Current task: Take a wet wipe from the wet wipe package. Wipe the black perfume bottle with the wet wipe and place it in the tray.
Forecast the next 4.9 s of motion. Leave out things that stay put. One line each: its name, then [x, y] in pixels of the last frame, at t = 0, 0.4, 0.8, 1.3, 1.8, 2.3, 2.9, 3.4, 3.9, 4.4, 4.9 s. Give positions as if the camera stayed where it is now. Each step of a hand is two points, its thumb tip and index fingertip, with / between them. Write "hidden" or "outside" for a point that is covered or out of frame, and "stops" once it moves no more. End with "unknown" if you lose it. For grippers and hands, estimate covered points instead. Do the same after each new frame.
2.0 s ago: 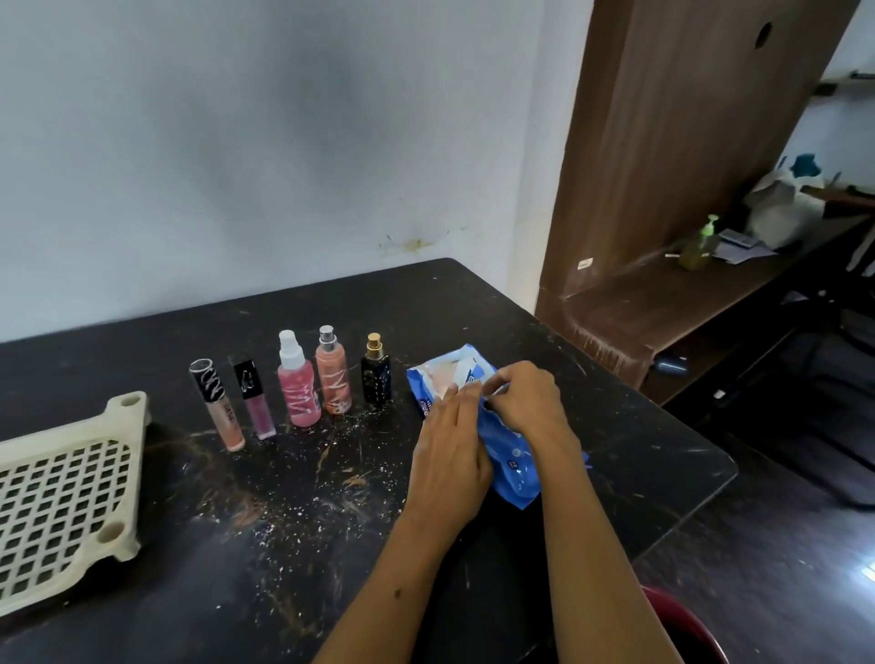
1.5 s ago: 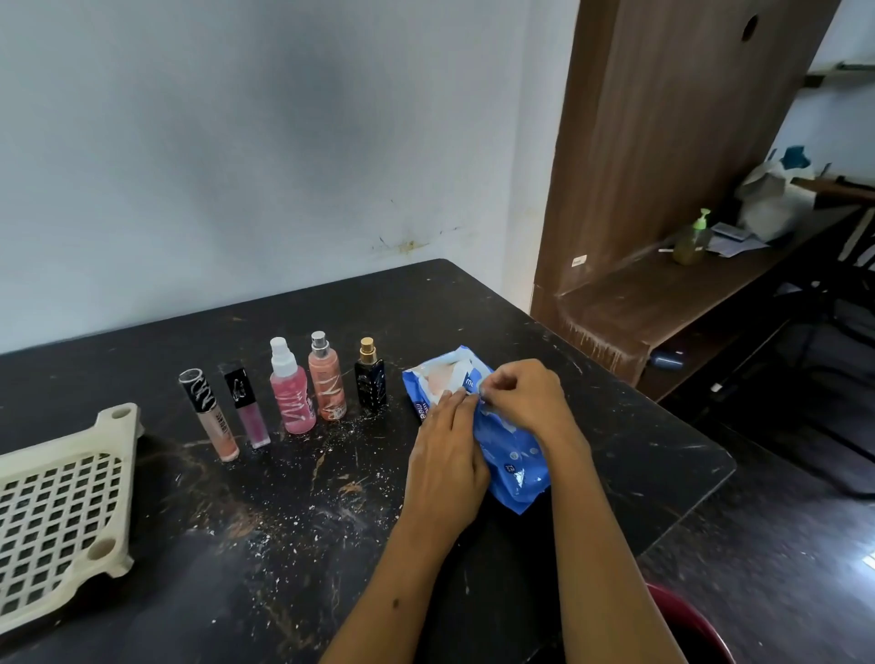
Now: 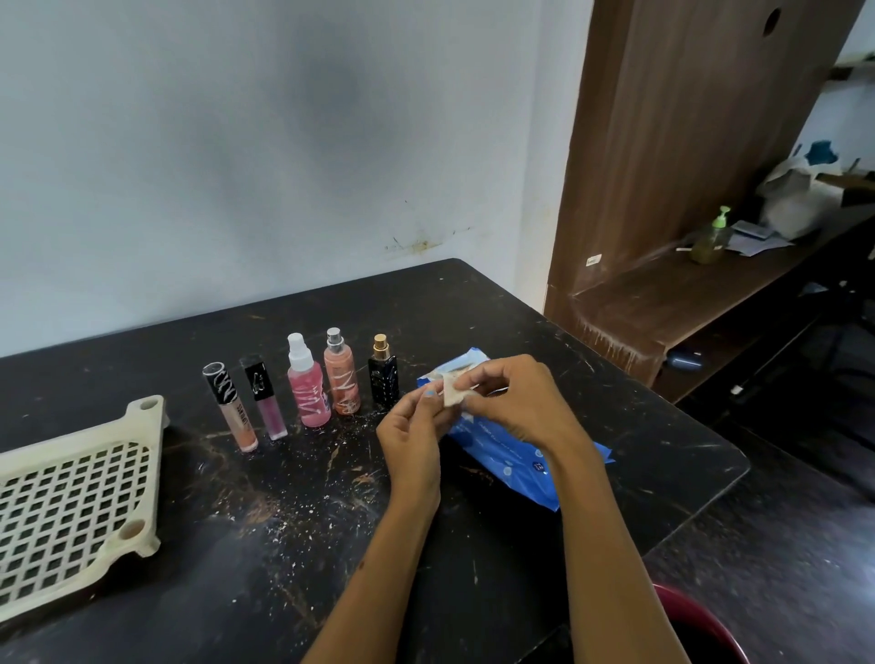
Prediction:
white wet wipe: [455, 390] [457, 376] [405, 365] [393, 389] [378, 417] [270, 473] [260, 456] [266, 460] [267, 460] [246, 476] [247, 476]
black perfume bottle with gold top: [384, 375] [384, 375] [384, 375] [383, 377] [352, 424] [237, 506] [210, 494] [215, 497] [240, 495] stops
left hand: [433, 393]/[448, 381] [421, 393]/[433, 382] [350, 422]/[361, 411] [329, 453]/[336, 441] [337, 464]/[317, 423] [160, 460]/[278, 470] [220, 468]/[245, 462] [208, 473]/[255, 455] [201, 472]/[261, 461] [208, 477]/[256, 447] [214, 481]/[258, 450]
right hand: [459, 399]/[452, 382] [475, 363]/[472, 351] [418, 346]/[408, 340] [372, 345]/[380, 344] [337, 386]/[349, 387] [230, 448]/[235, 460] [267, 454]/[259, 428] [259, 459]/[254, 450] [270, 458]/[254, 440] [261, 476]/[242, 462] [260, 481]/[243, 462]

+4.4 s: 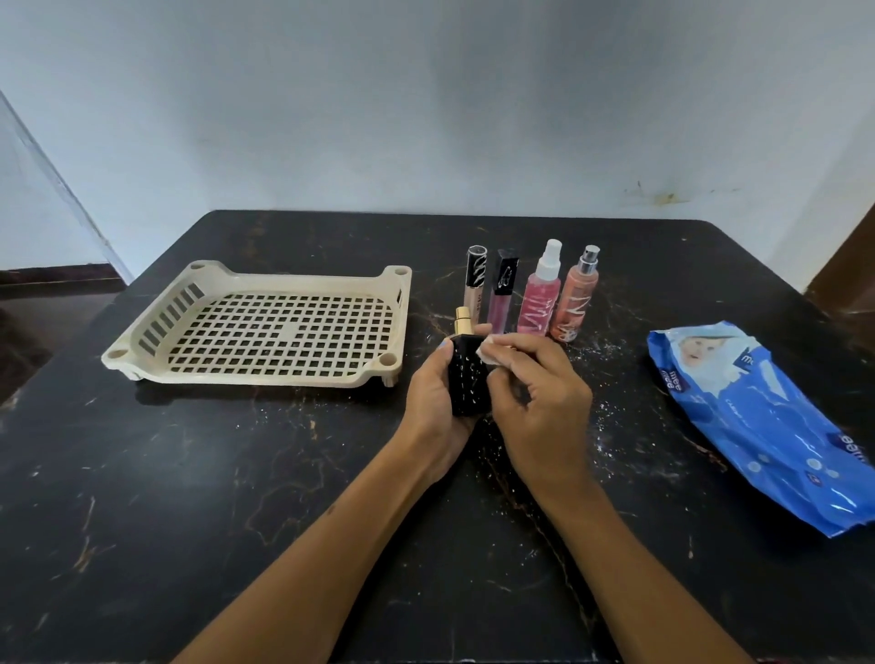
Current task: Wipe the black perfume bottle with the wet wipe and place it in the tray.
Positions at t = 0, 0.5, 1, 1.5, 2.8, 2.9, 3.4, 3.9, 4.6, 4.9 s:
white wet wipe: [488, 353] [488, 353] [493, 357] [494, 361] [493, 355] [487, 359] [484, 372] [484, 386] [468, 359] [477, 363]
left hand: [449, 343]/[495, 333] [452, 349]/[495, 336] [453, 352]/[493, 339] [458, 354]/[498, 342] [464, 352]/[498, 346] [461, 351]/[497, 345] [461, 352]/[490, 345] [461, 354]/[479, 351] [449, 342]/[487, 335] [454, 344]/[481, 331]
right hand: [502, 358]/[487, 340] [501, 361]/[486, 340] [510, 367]/[494, 344] [510, 367]/[494, 346] [511, 366]/[496, 344] [504, 368]/[488, 346] [505, 380]/[484, 362] [505, 388]/[485, 372] [492, 364]/[469, 344] [499, 366]/[476, 353]

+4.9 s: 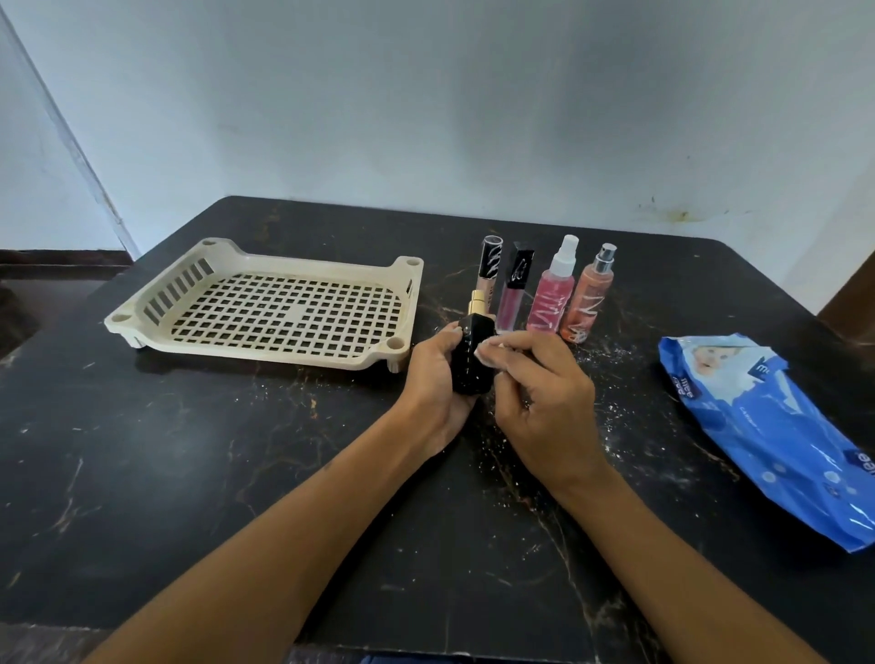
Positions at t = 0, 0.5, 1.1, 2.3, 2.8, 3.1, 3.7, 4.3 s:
white wet wipe: [487, 352] [488, 352] [502, 347] [527, 332] [503, 340] [501, 345] [486, 336] [487, 350]
black perfume bottle with gold top: [473, 348] [473, 347] [483, 347] [490, 351] [493, 355] [486, 360] [478, 355] [479, 354]
left hand: [463, 334]/[491, 323] [466, 330]/[491, 315] [475, 330]/[499, 314] [479, 347]/[507, 332] [487, 331]/[518, 330] [478, 328]/[510, 334] [465, 324]/[507, 327] [472, 326]/[508, 325]
right hand: [509, 355]/[486, 343] [508, 353]/[486, 339] [521, 347]/[500, 328] [545, 342]/[535, 312] [519, 352]/[508, 330] [513, 353]/[499, 329] [506, 347]/[491, 328] [511, 356]/[491, 341]

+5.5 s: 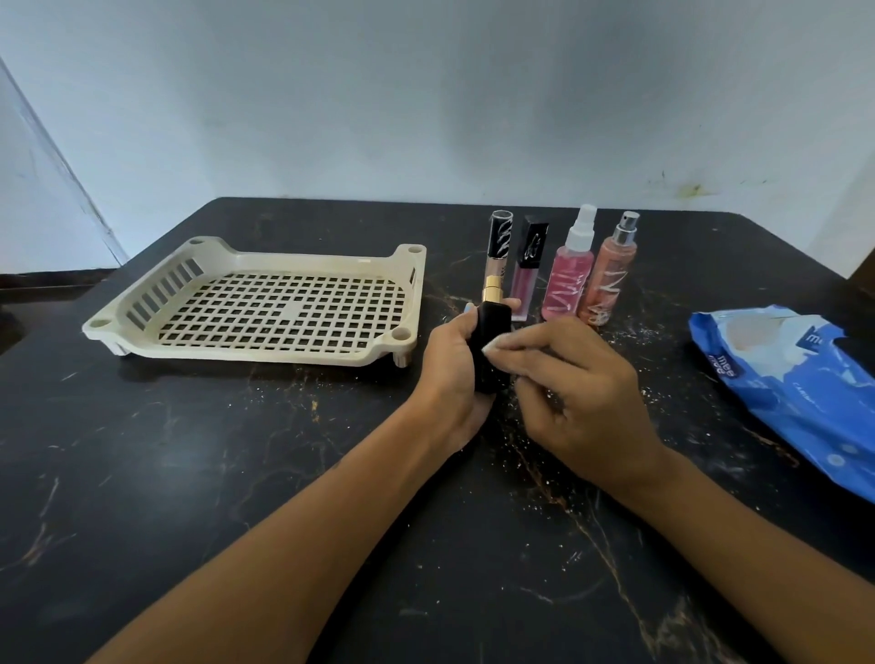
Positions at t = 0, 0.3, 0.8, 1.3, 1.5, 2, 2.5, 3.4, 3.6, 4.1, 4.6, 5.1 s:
white wet wipe: [494, 348] [491, 360] [500, 338] [486, 374] [491, 360] [494, 336] [503, 342] [492, 375] [481, 366] stops
left hand: [475, 309]/[522, 309] [473, 309]/[519, 312] [471, 310]/[518, 306] [471, 310]/[519, 307] [472, 310]/[522, 307] [478, 311]/[523, 310] [485, 313]/[527, 308] [479, 299]/[521, 318] [475, 302]/[523, 312] [494, 297]/[531, 319] [480, 305]/[521, 331] [469, 303]/[510, 332]
right hand: [523, 347]/[498, 336] [517, 360]/[493, 354] [529, 352]/[502, 334] [514, 374]/[488, 367] [517, 367]/[491, 357] [522, 353]/[498, 335] [529, 348]/[508, 336] [518, 389]/[486, 371] [489, 377]/[478, 363] [495, 370]/[486, 360] [510, 377]/[486, 357] [495, 375]/[485, 356]

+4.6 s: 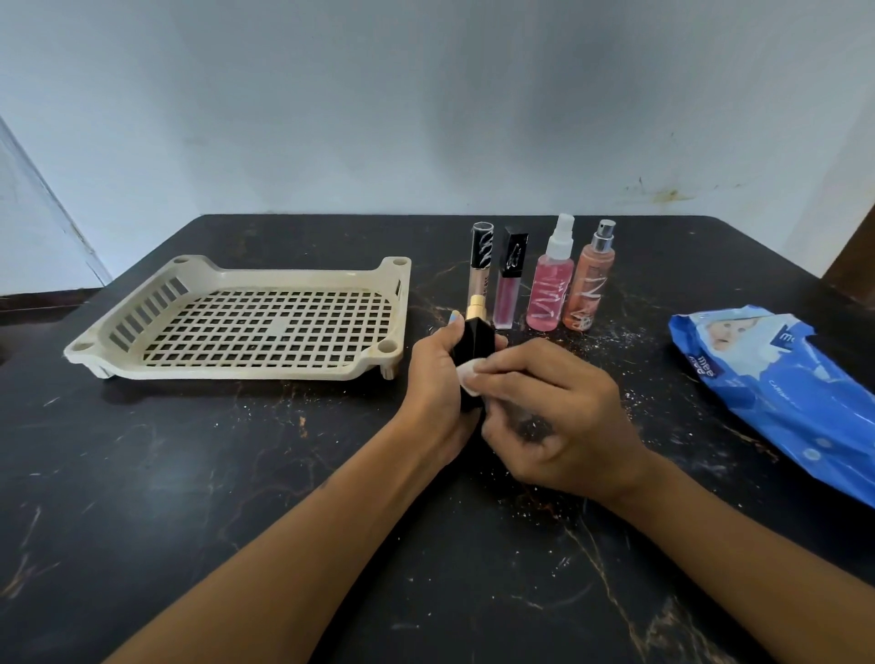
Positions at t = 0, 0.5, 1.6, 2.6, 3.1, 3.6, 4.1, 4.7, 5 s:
white wet wipe: [469, 375] [465, 379] [472, 359] [476, 361] [507, 317] [472, 387] [486, 340] [526, 311] [505, 327]
black perfume bottle with gold top: [474, 353] [467, 353] [474, 354] [477, 353] [494, 366] [476, 349] [480, 361] [506, 368] [495, 364]
left hand: [464, 315]/[505, 340] [454, 314]/[494, 341] [461, 316]/[522, 330] [459, 310]/[510, 321] [486, 319]/[530, 327] [462, 318]/[507, 332] [482, 303]/[520, 332] [507, 322]/[542, 331] [487, 319]/[528, 324]
right hand: [495, 386]/[470, 367] [480, 384]/[470, 366] [495, 366]/[475, 351] [502, 363]/[477, 343] [531, 335]/[513, 300] [489, 391]/[470, 379] [503, 348]/[489, 327] [545, 326]/[528, 292] [523, 340]/[506, 313]

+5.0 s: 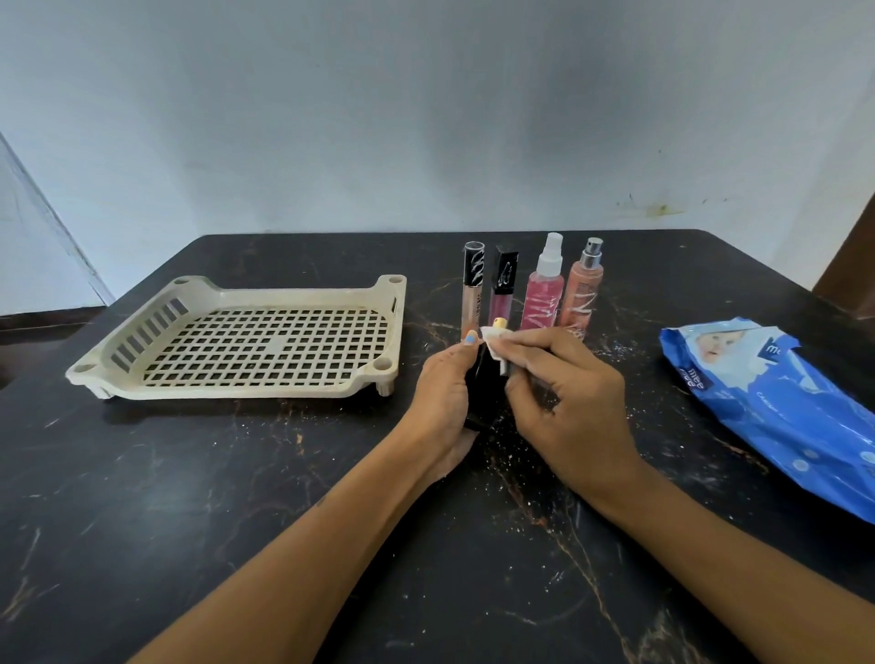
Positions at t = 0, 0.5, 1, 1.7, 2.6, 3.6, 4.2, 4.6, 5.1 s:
white wet wipe: [496, 344] [461, 381] [459, 407] [489, 358] [459, 383] [462, 411] [461, 394] stops
black perfume bottle with gold top: [488, 379] [464, 369] [460, 371] [475, 379] [461, 369] [453, 340] [351, 266] [362, 289] [371, 294]
left hand: [480, 335]/[520, 340] [450, 323]/[499, 343] [450, 325]/[503, 349] [480, 332]/[510, 346] [451, 328]/[498, 345] [473, 307]/[481, 332] [374, 252]/[366, 255] [376, 277]/[370, 270] [398, 219]/[345, 174]
right hand: [514, 356]/[498, 330] [486, 388]/[467, 375] [471, 412]/[460, 403] [499, 355]/[490, 333] [479, 388]/[461, 365] [478, 387]/[457, 383] [477, 400]/[458, 385] [474, 404]/[454, 389] [471, 404]/[454, 392]

